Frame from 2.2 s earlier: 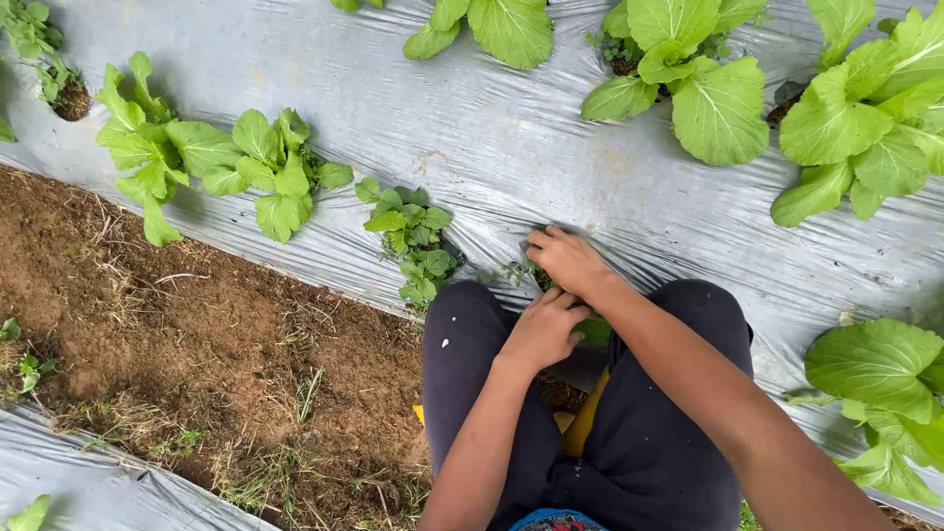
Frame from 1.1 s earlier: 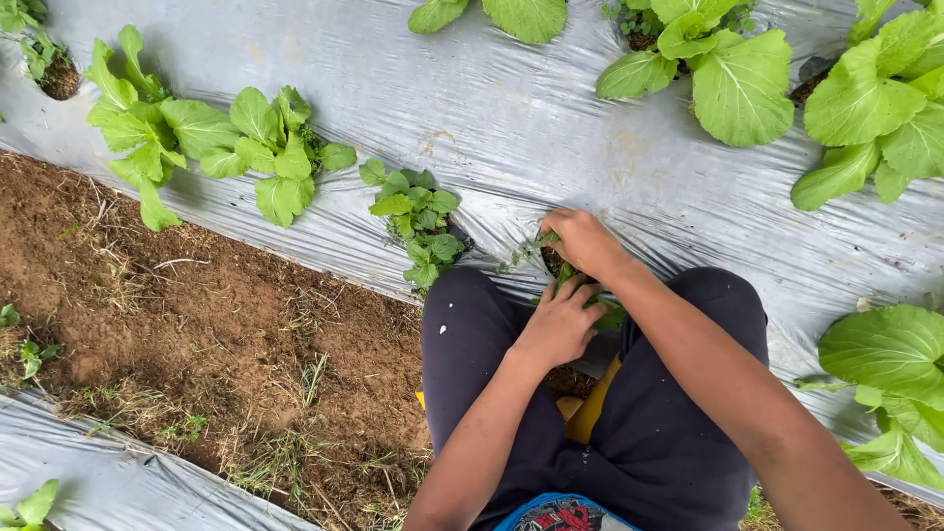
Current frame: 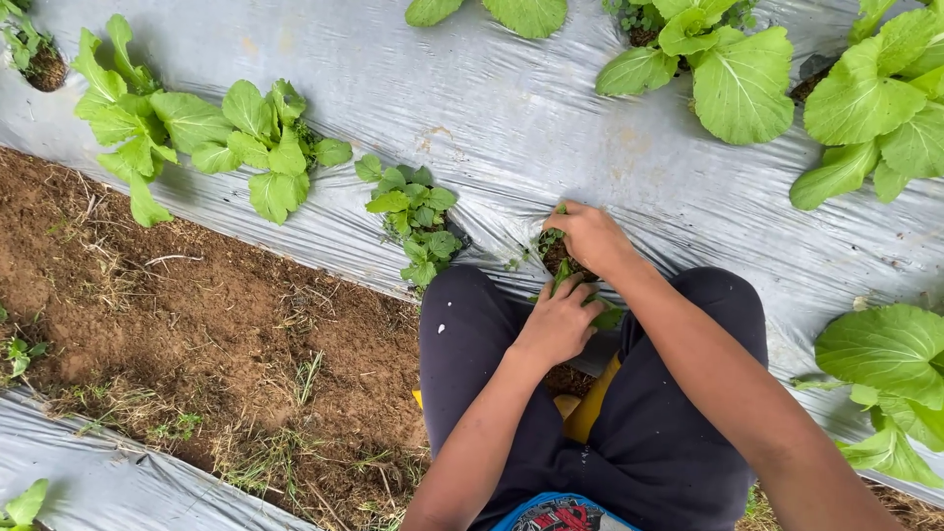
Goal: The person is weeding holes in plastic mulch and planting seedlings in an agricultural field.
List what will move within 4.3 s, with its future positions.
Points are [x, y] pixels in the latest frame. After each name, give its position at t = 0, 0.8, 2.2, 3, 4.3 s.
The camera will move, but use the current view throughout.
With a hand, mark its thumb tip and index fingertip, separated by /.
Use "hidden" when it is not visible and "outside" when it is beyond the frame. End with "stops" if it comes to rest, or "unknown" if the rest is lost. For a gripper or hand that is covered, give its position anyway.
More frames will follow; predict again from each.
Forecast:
small sprig of thin weeds: [547, 237] [548, 231] [568, 230] [551, 237] [568, 257]
left hand: [593, 328]/[599, 310] [596, 323]/[603, 304] [585, 316]/[589, 301] [567, 318]/[577, 301] [544, 302]/[543, 263]
right hand: [573, 228]/[545, 230] [553, 239]/[551, 234] [603, 227]/[585, 225] [575, 234]/[555, 236] [580, 275]/[559, 257]

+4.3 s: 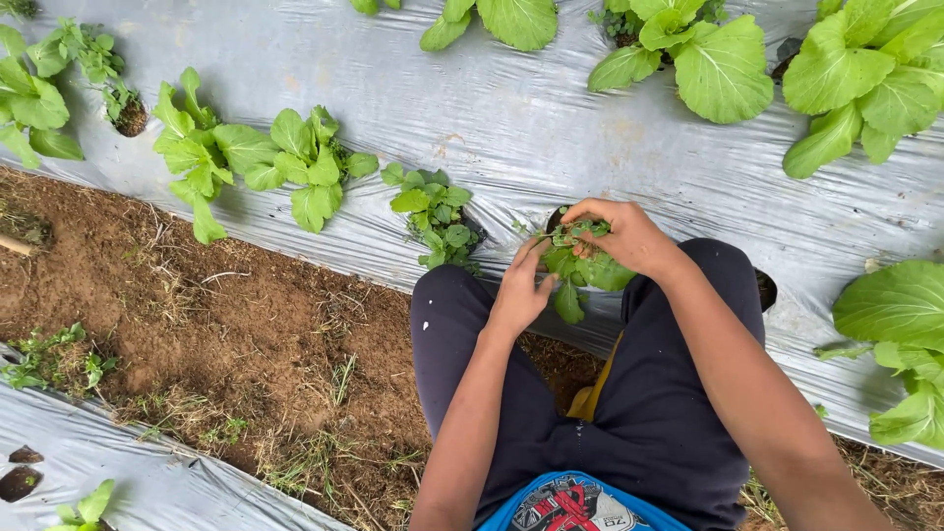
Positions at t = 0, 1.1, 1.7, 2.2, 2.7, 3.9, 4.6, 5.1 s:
small sprig of thin weeds: [572, 235] [557, 413] [563, 369] [563, 369] hidden hidden hidden hidden
leafy bunch of clover-like weeds: [614, 24] [614, 24] [614, 24] [614, 24] [614, 24] [614, 24] [624, 32] [685, 22]
left hand: [552, 274]/[548, 238] [527, 413]/[544, 366] [551, 388]/[563, 358] [599, 258]/[609, 231] [661, 114]/[671, 82] outside outside outside
right hand: [578, 237]/[558, 222] [581, 425]/[547, 390] [585, 388]/[576, 375] [632, 250]/[624, 244] [703, 98]/[697, 93] [752, 2]/outside [695, 31]/[680, 15] outside

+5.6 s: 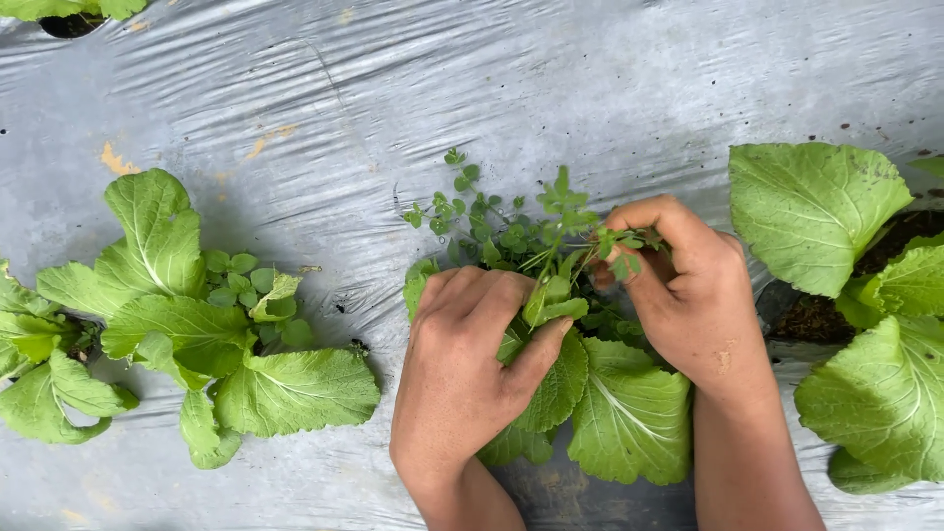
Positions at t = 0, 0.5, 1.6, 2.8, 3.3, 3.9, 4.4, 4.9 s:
leafy bunch of clover-like weeds: [531, 229] [533, 238] [502, 249] [634, 187] [462, 280] [470, 282] [576, 203] [654, 183]
left hand: [567, 319]/[531, 308] [554, 327]/[543, 297] [505, 402]/[553, 384] [482, 399]/[555, 398] [509, 404]/[556, 400] [499, 407]/[558, 399] [487, 405]/[556, 398] [495, 399]/[555, 395]
right hand: [613, 247]/[613, 234] [644, 226]/[650, 218] [563, 284]/[539, 257] [584, 254]/[578, 244] [528, 291]/[496, 279] [550, 285]/[522, 283] [572, 249]/[557, 241] [665, 282]/[743, 299]

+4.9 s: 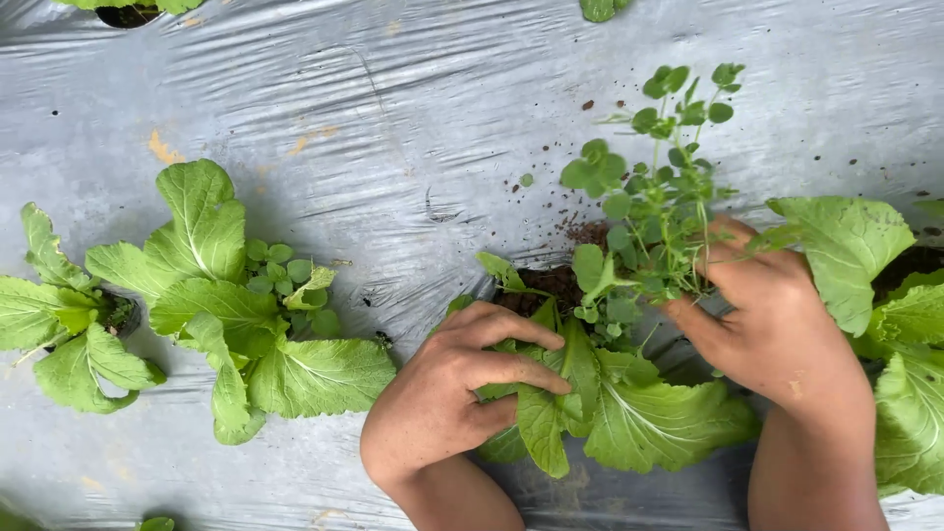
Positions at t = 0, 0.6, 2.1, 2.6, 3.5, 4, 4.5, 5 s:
leafy bunch of clover-like weeds: [664, 199] [540, 287] [621, 229] [569, 285] [617, 232] [648, 210] [599, 249] [698, 168]
left hand: [506, 390]/[564, 389] [547, 393]/[553, 387] [542, 366]/[548, 355] [540, 375]/[545, 361] outside [558, 414]/[600, 353] [516, 349]/[528, 316] [573, 371]/[527, 277]
right hand: [669, 292]/[740, 312] [624, 308]/[599, 312] [665, 292]/[652, 271] [656, 323]/[622, 319] [667, 290]/[644, 254] [679, 280]/[692, 277] [630, 301]/[633, 299] [663, 252]/[653, 218]

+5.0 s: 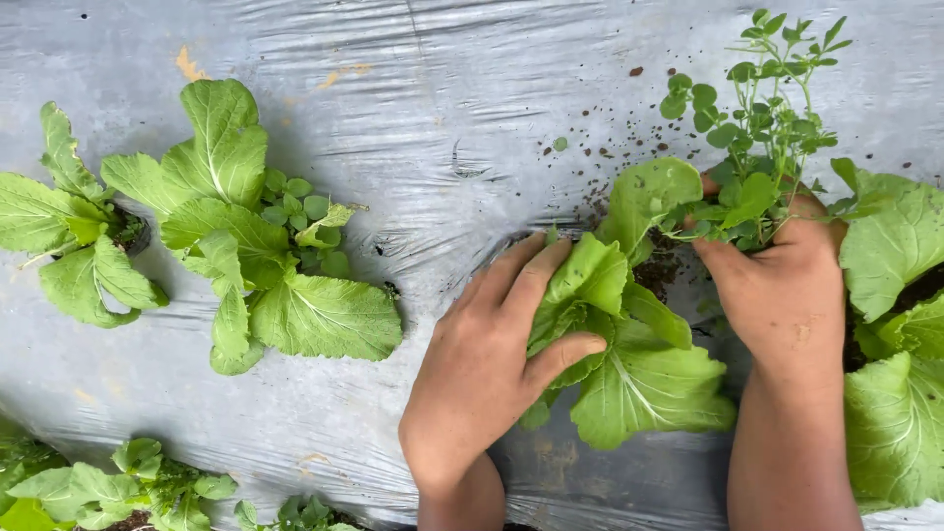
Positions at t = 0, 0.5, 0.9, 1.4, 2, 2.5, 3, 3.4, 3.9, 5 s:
leafy bunch of clover-like weeds: [755, 155] [665, 186] [583, 266] [579, 271] [652, 202] [586, 247] [726, 158] [688, 181] [637, 229] [620, 480]
left hand: [600, 342]/[563, 243] [679, 381]/[684, 349] [678, 376]/[685, 362] [675, 375]/[676, 366] [656, 373]/[660, 363] [653, 369]/[660, 374] [636, 415]/[624, 356] [602, 382]/[590, 322] [598, 364]/[584, 306] outside
right hand: [702, 240]/[697, 204] [630, 248]/[622, 221] [607, 251]/[569, 238] [585, 255]/[567, 254] [649, 245]/[614, 232] [665, 277]/[600, 243] [682, 229]/[677, 226] [666, 239]/[653, 252] [683, 290]/[678, 280] outside

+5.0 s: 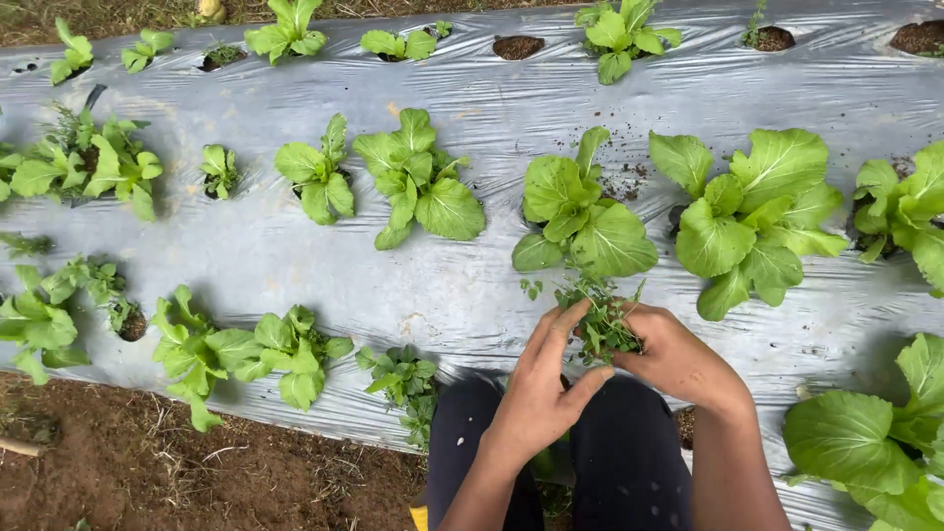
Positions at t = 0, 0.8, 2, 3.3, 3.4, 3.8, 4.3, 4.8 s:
leafy bunch of clover-like weeds: [600, 322] [546, 506] [544, 498] stops
left hand: [608, 367]/[586, 303] outside outside [536, 424]/[546, 416] [538, 425]/[548, 417] [544, 431]/[545, 428] [539, 416]/[544, 398] [517, 495]/[518, 476]
right hand: [607, 354]/[591, 346] outside/[524, 519] outside [559, 365]/[550, 364] [560, 369]/[541, 362] [558, 374]/[560, 371] [566, 398]/[569, 393] [528, 488]/[528, 478]

